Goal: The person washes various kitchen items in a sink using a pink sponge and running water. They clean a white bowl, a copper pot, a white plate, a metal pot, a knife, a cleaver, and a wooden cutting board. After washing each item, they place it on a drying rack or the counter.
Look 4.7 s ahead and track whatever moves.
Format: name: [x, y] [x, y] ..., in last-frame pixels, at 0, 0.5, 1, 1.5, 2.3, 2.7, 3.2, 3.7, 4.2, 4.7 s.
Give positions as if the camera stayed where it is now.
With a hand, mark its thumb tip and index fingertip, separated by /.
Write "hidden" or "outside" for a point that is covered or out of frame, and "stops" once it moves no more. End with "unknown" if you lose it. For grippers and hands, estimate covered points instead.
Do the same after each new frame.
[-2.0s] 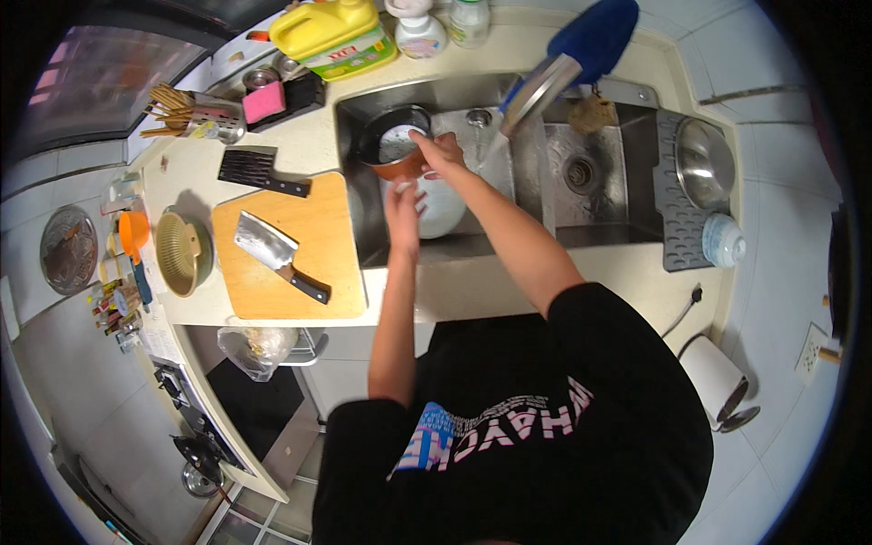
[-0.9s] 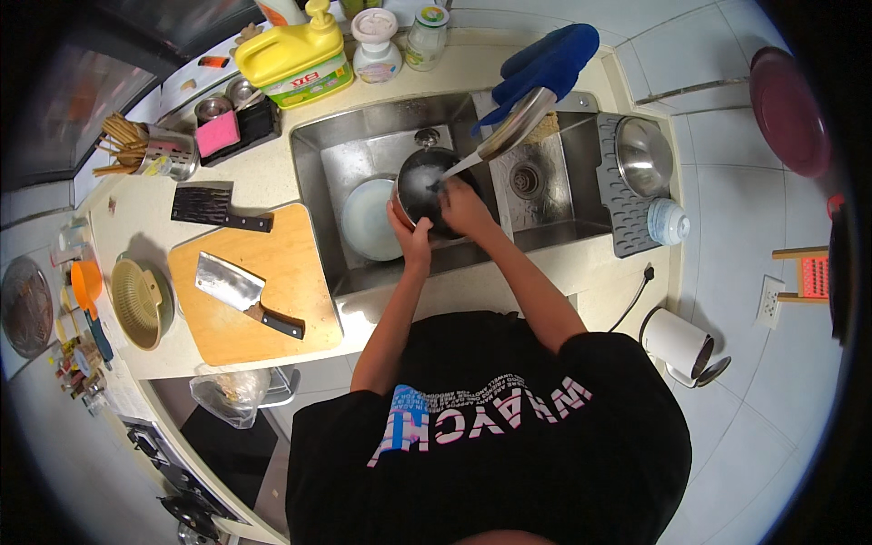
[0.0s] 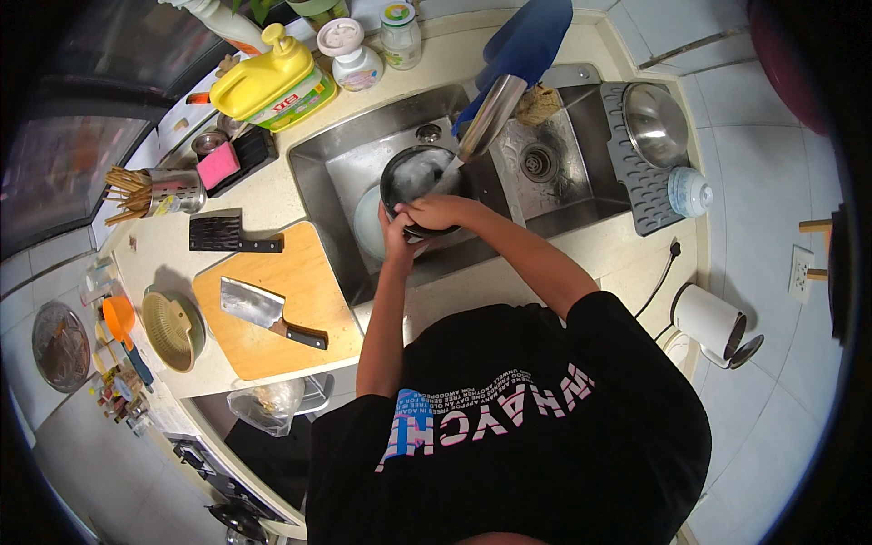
copper pot with black interior: [425, 191] [442, 198] [433, 199] [435, 194] [413, 179] [415, 203] [428, 178] [422, 183] [425, 180] [440, 197]
left hand: [407, 216]/[391, 199] [408, 191]/[401, 190] [377, 205]/[398, 201] [415, 183]/[422, 198] [367, 188]/[380, 179] [387, 206]/[404, 196] [365, 179]/[400, 178] [406, 217]/[417, 201] [329, 218]/[336, 210] [354, 220]/[356, 213]
right hand: [401, 211]/[407, 207] [464, 178]/[464, 197] [475, 178]/[452, 180] [459, 174]/[453, 168] [470, 180]/[461, 181] [463, 179]/[444, 176] [442, 221]/[442, 219] [460, 191]/[468, 159] [456, 208]/[448, 187] [459, 209]/[460, 194]

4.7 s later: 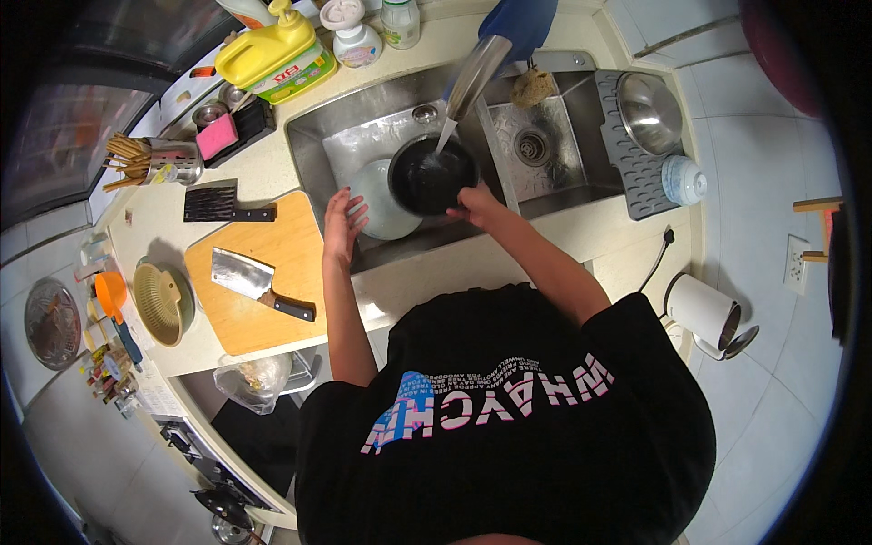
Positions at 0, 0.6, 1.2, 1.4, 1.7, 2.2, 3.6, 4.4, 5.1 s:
copper pot with black interior: [433, 174] [445, 184] [428, 170] [422, 164] [418, 153] [422, 158] [638, 132] [684, 100] [672, 94]
left hand: [347, 192]/[350, 188] [370, 222]/[361, 219] [391, 212]/[368, 199] [373, 198]/[385, 183] [377, 163]/[391, 154] [447, 206]/[446, 196] [385, 244]/[383, 233] [418, 240]/[417, 227] [432, 248]/[430, 235]
right hand: [452, 187]/[453, 173] [469, 206]/[484, 158] [469, 205]/[439, 167] [470, 190]/[433, 166] [463, 183]/[448, 152] [444, 181]/[444, 172] [648, 170]/[693, 147] [688, 139]/[698, 103] [677, 135]/[684, 92]

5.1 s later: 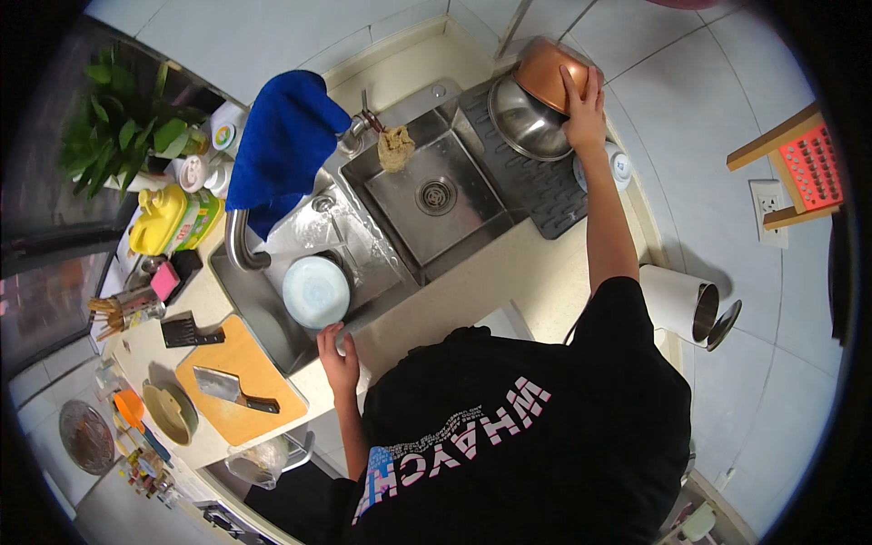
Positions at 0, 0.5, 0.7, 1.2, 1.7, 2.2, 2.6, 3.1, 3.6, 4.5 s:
white plate with blue mark underneath: [316, 292] [320, 289] [326, 289] [333, 281] [336, 259] [335, 256] [339, 253] [320, 258] [318, 244] [342, 252]
white plate with red and blue mark underneath: hidden hidden hidden hidden [230, 282] [244, 273] [270, 284] [252, 288] [222, 293] [222, 293]
left hand: [346, 336]/[341, 326] [312, 306]/[287, 299] [314, 301]/[289, 297] [300, 295]/[315, 288] [293, 265]/[299, 262] [295, 291]/[286, 283] [323, 299]/[316, 288] [289, 278]/[306, 267] [288, 255]/[302, 250] [305, 272]/[312, 261]
right hand: [578, 121]/[565, 69] [385, 280]/[377, 269] [356, 293]/[364, 277] [364, 276]/[361, 258] [369, 273]/[374, 262] [362, 265]/[364, 250] [361, 266]/[360, 240] [344, 238]/[342, 240] [344, 280]/[334, 269] [355, 215]/[360, 209]

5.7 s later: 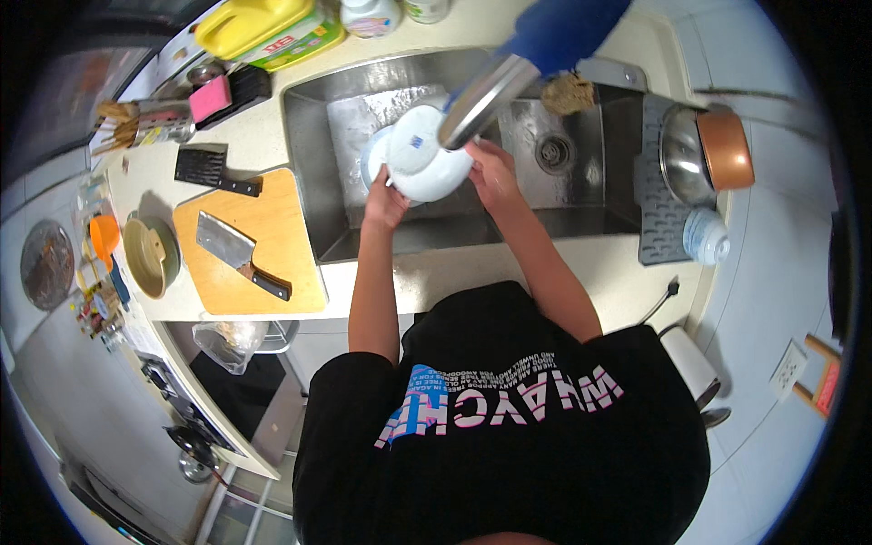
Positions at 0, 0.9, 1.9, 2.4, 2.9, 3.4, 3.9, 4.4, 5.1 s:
white plate with blue mark underneath: [429, 153] [476, 170] [650, 239] [651, 231] stops
white plate with red and blue mark underneath: [375, 158] [419, 155] [378, 153] [392, 151] [415, 156] [441, 158] [424, 139] [408, 141] [445, 132]
left hand: [386, 164]/[394, 163] [389, 156]/[388, 152] [345, 152]/[344, 145] [357, 150]/[355, 141] [367, 158]/[373, 146] [398, 138]/[414, 139] [410, 147]/[401, 143] [376, 152]/[371, 148] [400, 141]/[415, 136]
right hand: [469, 141]/[464, 140] [503, 175]/[502, 174] [660, 283]/[658, 271] [662, 266]/[669, 268] [432, 202]/[425, 181] [455, 165]/[452, 152] [452, 133]/[450, 129] [445, 162]/[453, 137] [454, 110]/[468, 108]

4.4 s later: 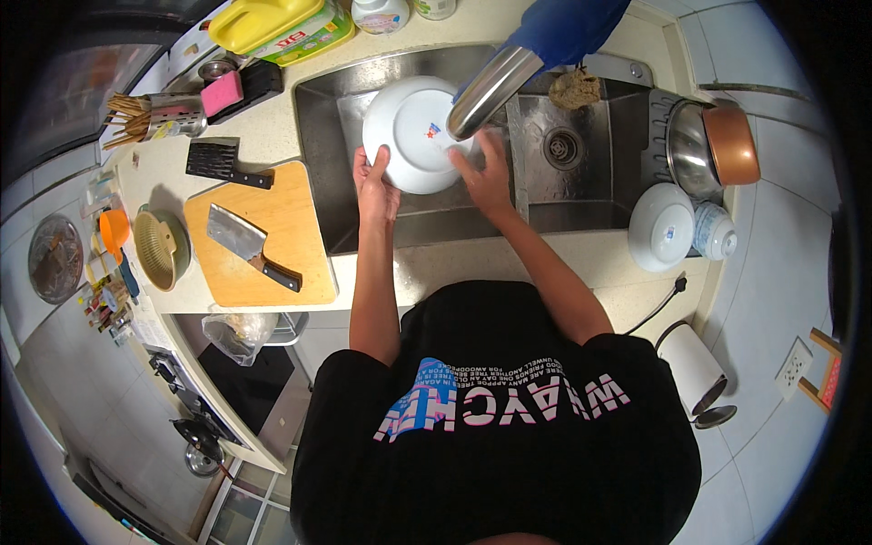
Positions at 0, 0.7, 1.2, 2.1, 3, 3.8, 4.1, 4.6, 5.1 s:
white plate with red and blue mark underneath: [417, 135] [453, 126] [441, 132] [453, 128] [528, 145] [641, 256] [672, 297] [669, 234] [658, 225]
chrome faucet lever: [580, 67] [580, 67] [580, 67] [580, 67] [580, 67] [552, 33] [562, 36] [585, 44] [585, 44]
left hand: [385, 145]/[381, 142] [409, 135]/[424, 131] [408, 129]/[436, 135] [399, 149]/[417, 128] [401, 177]/[411, 172] [557, 45]/[559, 14] [575, 66]/[578, 33] [660, 192]/[655, 165] [645, 211]/[634, 169]
right hand: [453, 155]/[460, 131] [461, 105]/[475, 103] [439, 147]/[453, 123] [488, 153]/[494, 125] [553, 194]/[568, 149] [627, 313]/[652, 291] [648, 332]/[670, 326] [657, 272]/[664, 262] [649, 268]/[657, 245]

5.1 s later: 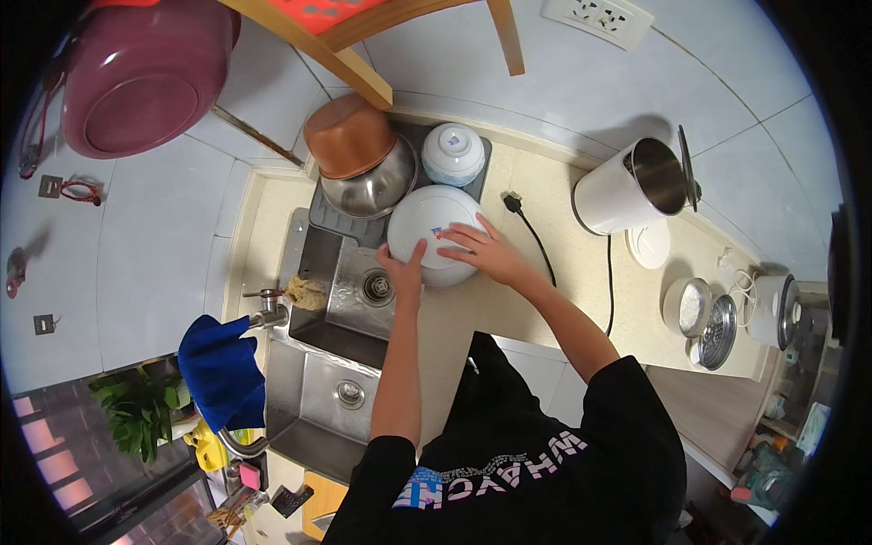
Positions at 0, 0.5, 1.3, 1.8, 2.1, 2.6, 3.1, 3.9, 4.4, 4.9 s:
white plate with red and blue mark underneath: [437, 233] [436, 233] [401, 197] [401, 199] [404, 195] [399, 201] [403, 201] [445, 243] stops
left hand: [423, 243]/[389, 242] [425, 248]/[409, 255] [403, 222]/[378, 214] [401, 220]/[377, 222] [402, 218]/[376, 220] [398, 222]/[373, 222] [400, 226]/[375, 221] [435, 257]/[415, 260] [436, 256]/[415, 258] [443, 255]/[420, 257]
right hand: [477, 256]/[443, 253] [476, 231]/[485, 216] [426, 204]/[441, 165] [427, 203]/[452, 183] [449, 196]/[463, 185] [456, 203]/[463, 192] [428, 219]/[449, 193] [468, 250]/[489, 243] [478, 142]/[481, 161] [460, 144]/[467, 161]

